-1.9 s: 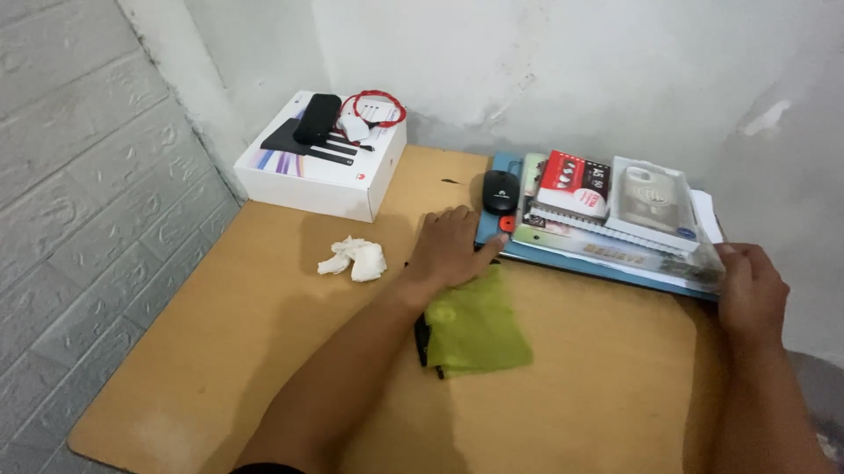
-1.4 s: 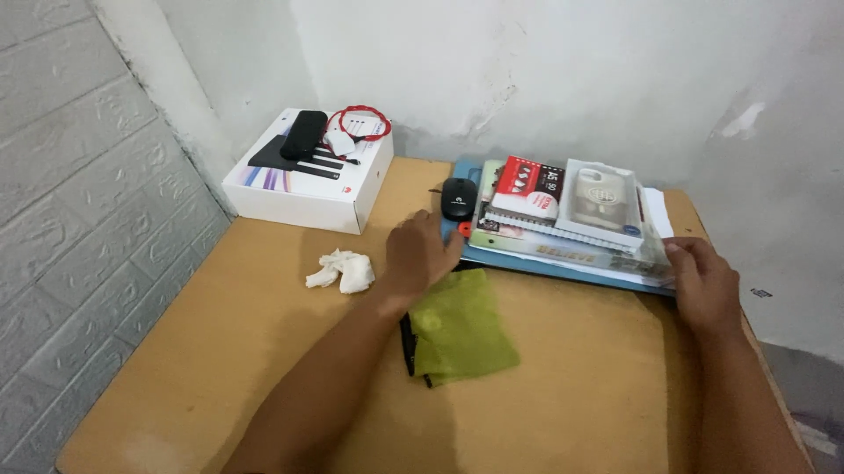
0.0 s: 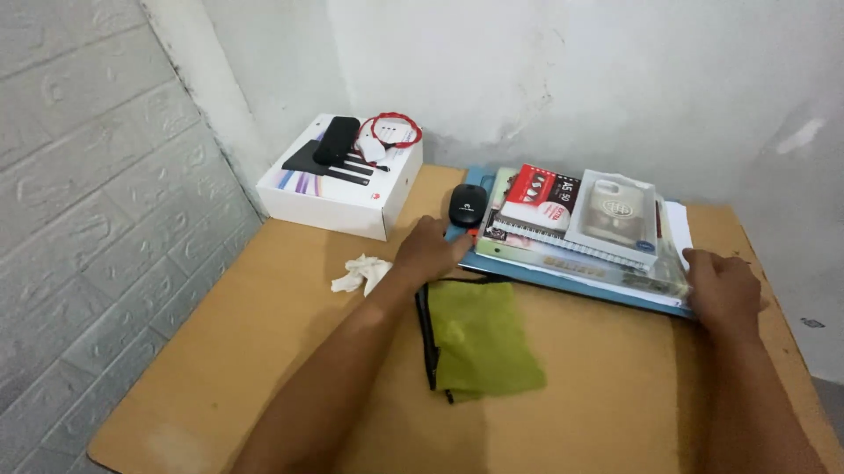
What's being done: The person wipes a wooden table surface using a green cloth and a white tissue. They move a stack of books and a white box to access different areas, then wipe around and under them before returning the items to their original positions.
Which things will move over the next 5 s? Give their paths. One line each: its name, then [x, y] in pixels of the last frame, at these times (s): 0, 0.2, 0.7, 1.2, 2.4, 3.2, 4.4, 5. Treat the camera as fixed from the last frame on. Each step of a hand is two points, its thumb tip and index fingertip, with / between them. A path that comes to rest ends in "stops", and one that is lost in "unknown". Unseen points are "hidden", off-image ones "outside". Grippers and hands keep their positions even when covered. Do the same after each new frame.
stack of books on a blue folder with a mouse: [572, 237] [562, 234] [556, 235] [570, 238] [621, 241] stops
white box with power bank and charger on top: [342, 174] [342, 174] [342, 174] [342, 174] [342, 174] [346, 167] [441, 191] [441, 191]
green cloth with black trim: [480, 338] [480, 338] [480, 338] [480, 338] [480, 338] [461, 328] [453, 320] [313, 257]
crumpled white tissue: [363, 274] [363, 274] [363, 274] [363, 274] [363, 274] [363, 274] [378, 267] [261, 222]
left hand: [472, 236]/[454, 233] [467, 226]/[444, 233] [458, 233]/[452, 242] [468, 239]/[458, 250] [430, 162]/[434, 156] [302, 168]/[273, 170] [398, 264]/[360, 232] [263, 215]/[270, 215]
right hand: [693, 251]/[681, 276] [676, 251]/[668, 270] [670, 246]/[677, 294] [678, 243]/[699, 289] [761, 213]/[771, 231] [436, 323]/[432, 286] [428, 327]/[423, 303] [281, 291]/[285, 260]

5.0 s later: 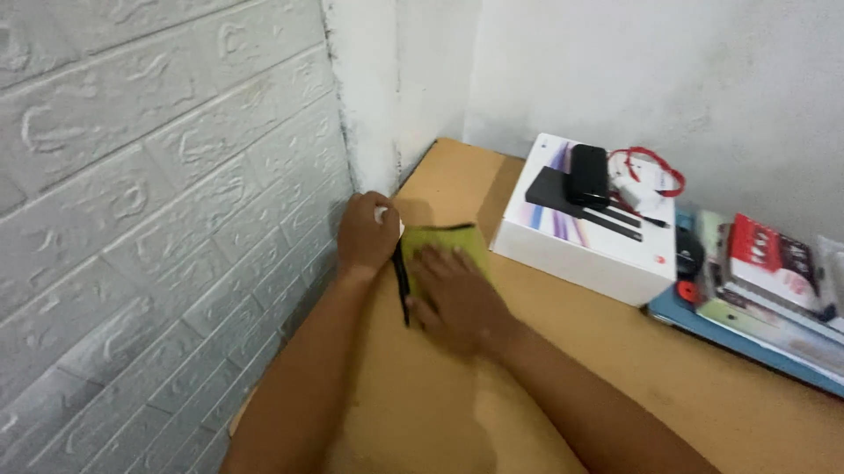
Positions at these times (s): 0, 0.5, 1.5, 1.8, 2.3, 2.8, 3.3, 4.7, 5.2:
green cloth with black trim: [442, 267] [451, 211] [454, 176] [453, 187] [447, 178] [461, 172] [430, 194] [423, 195] [432, 182]
crumpled white tissue: [389, 220] [415, 224] [445, 276] [445, 283] [456, 282] [453, 273] [448, 280] [463, 289] [464, 280]
left hand: [387, 212]/[391, 212] [425, 209]/[417, 191] [461, 197]/[459, 182] [469, 199]/[456, 189] [464, 196]/[465, 184] [475, 191]/[483, 172] [452, 217]/[448, 195] [452, 214]/[445, 196] [456, 203]/[455, 186]
right hand: [410, 302]/[410, 265] [421, 251]/[414, 190] [462, 307]/[442, 273] [465, 307]/[443, 302] [453, 348]/[449, 302] [453, 347]/[442, 294] [450, 349]/[438, 296] [459, 353]/[446, 303] [462, 347]/[449, 300]

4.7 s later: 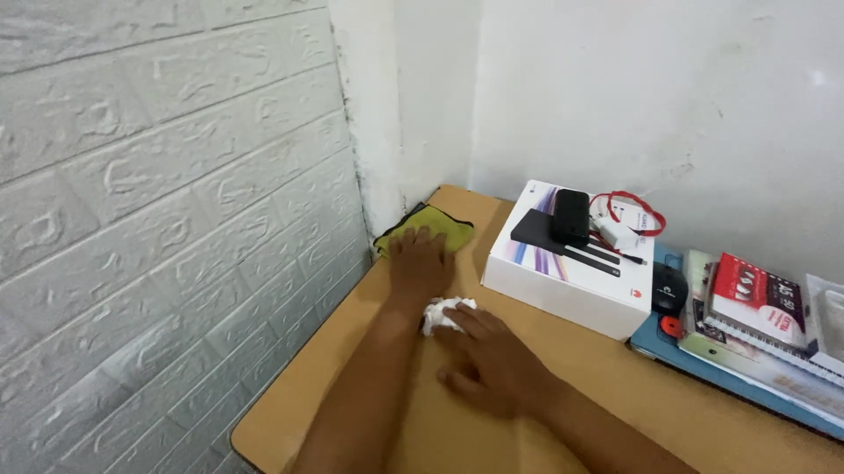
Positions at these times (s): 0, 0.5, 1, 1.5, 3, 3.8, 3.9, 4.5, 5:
green cloth with black trim: [425, 234] [436, 222] [458, 209] [458, 221] [473, 204] [472, 208] [472, 207] [469, 212] [469, 214]
left hand: [448, 251]/[443, 235] [453, 241]/[455, 226] [471, 228]/[476, 215] [469, 242]/[479, 229] [482, 222]/[492, 216] [485, 231]/[490, 220] stops
right hand: [442, 375]/[433, 329] [442, 369]/[433, 325] [443, 366]/[436, 323] [444, 372]/[436, 328] [450, 348]/[442, 331] [451, 352]/[440, 334] [447, 356]/[440, 335] [451, 366]/[441, 336] [444, 371]/[438, 334]

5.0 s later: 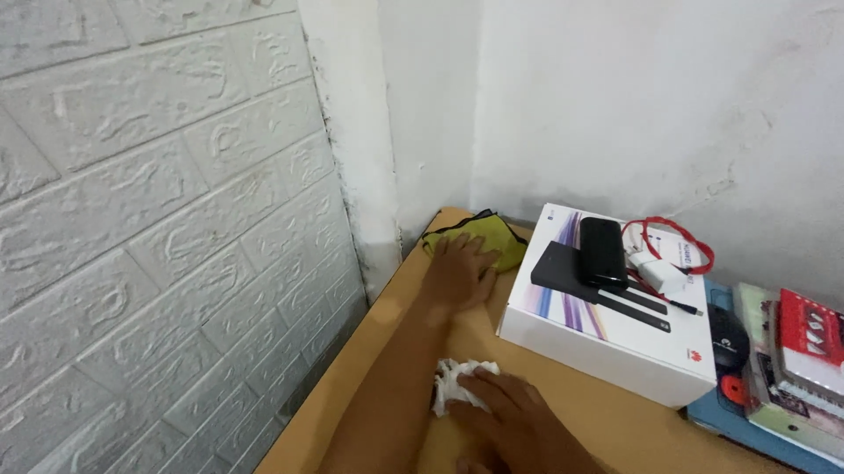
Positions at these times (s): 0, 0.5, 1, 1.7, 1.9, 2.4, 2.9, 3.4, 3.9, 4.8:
green cloth with black trim: [475, 245] [454, 274] [396, 397] [354, 458] [415, 345] [475, 243] [473, 250] [455, 285] [477, 374] outside
crumpled white tissue: [462, 383] [460, 391] [496, 422] [504, 414] [496, 406] [495, 394] [493, 396] [521, 404] outside outside
left hand: [493, 271]/[499, 255] [472, 303]/[479, 282] [436, 467]/[429, 402] outside/[390, 440] [466, 406]/[437, 339] [498, 272]/[494, 247] [497, 276]/[496, 255] [488, 322]/[484, 288] [515, 420]/[490, 370] outside
right hand: [458, 455]/[447, 406] [465, 463]/[446, 415] outside/[480, 435] [513, 473]/[489, 436] [505, 463]/[496, 430] [509, 446]/[498, 414] [512, 448]/[498, 421] [533, 445]/[524, 423] outside outside

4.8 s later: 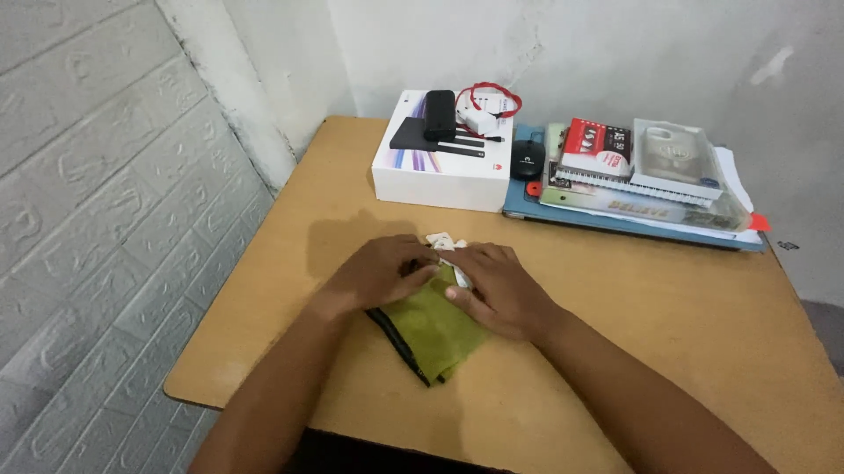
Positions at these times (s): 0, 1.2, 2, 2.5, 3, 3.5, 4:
green cloth with black trim: [431, 327] [410, 305] [472, 299] [494, 281] [480, 278] [484, 284] [494, 276]
crumpled white tissue: [448, 254] [398, 227] [391, 227] [391, 226] [391, 227] [396, 229] [400, 231]
left hand: [435, 268]/[437, 260] [401, 246]/[395, 230] [398, 252]/[391, 235] [397, 257]/[389, 235] [397, 261]/[391, 235] [399, 256]/[396, 235] [403, 255]/[399, 232]
right hand: [448, 289]/[439, 256] [409, 362]/[393, 316] [431, 325]/[452, 295] [461, 264]/[480, 264] [452, 262]/[468, 277] [454, 288]/[472, 293] [462, 271]/[481, 285]

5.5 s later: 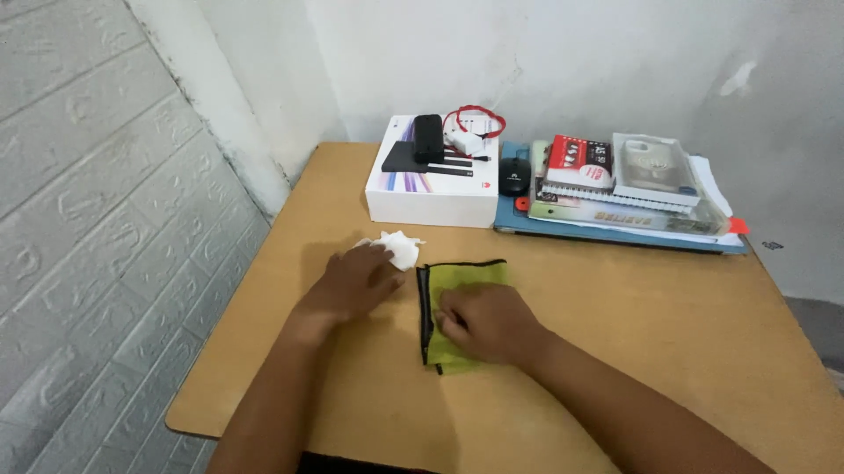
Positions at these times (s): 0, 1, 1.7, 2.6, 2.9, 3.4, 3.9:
green cloth with black trim: [464, 313] [456, 322] [380, 328] [331, 210] [343, 180] [338, 160] [326, 178]
crumpled white tissue: [396, 249] [394, 251] [311, 229] [263, 224] [271, 223] [275, 222] [279, 216]
left hand: [400, 276]/[394, 253] [400, 281]/[395, 257] [327, 252]/[317, 246] [263, 235]/[275, 244] [284, 235]/[276, 241] [303, 241]/[273, 237] [308, 240]/[281, 230]
right hand: [443, 320]/[454, 322] [442, 326]/[466, 332] [388, 388]/[388, 364] [303, 243]/[316, 214] [299, 201]/[327, 178] [299, 177]/[321, 161] [295, 205]/[303, 183]

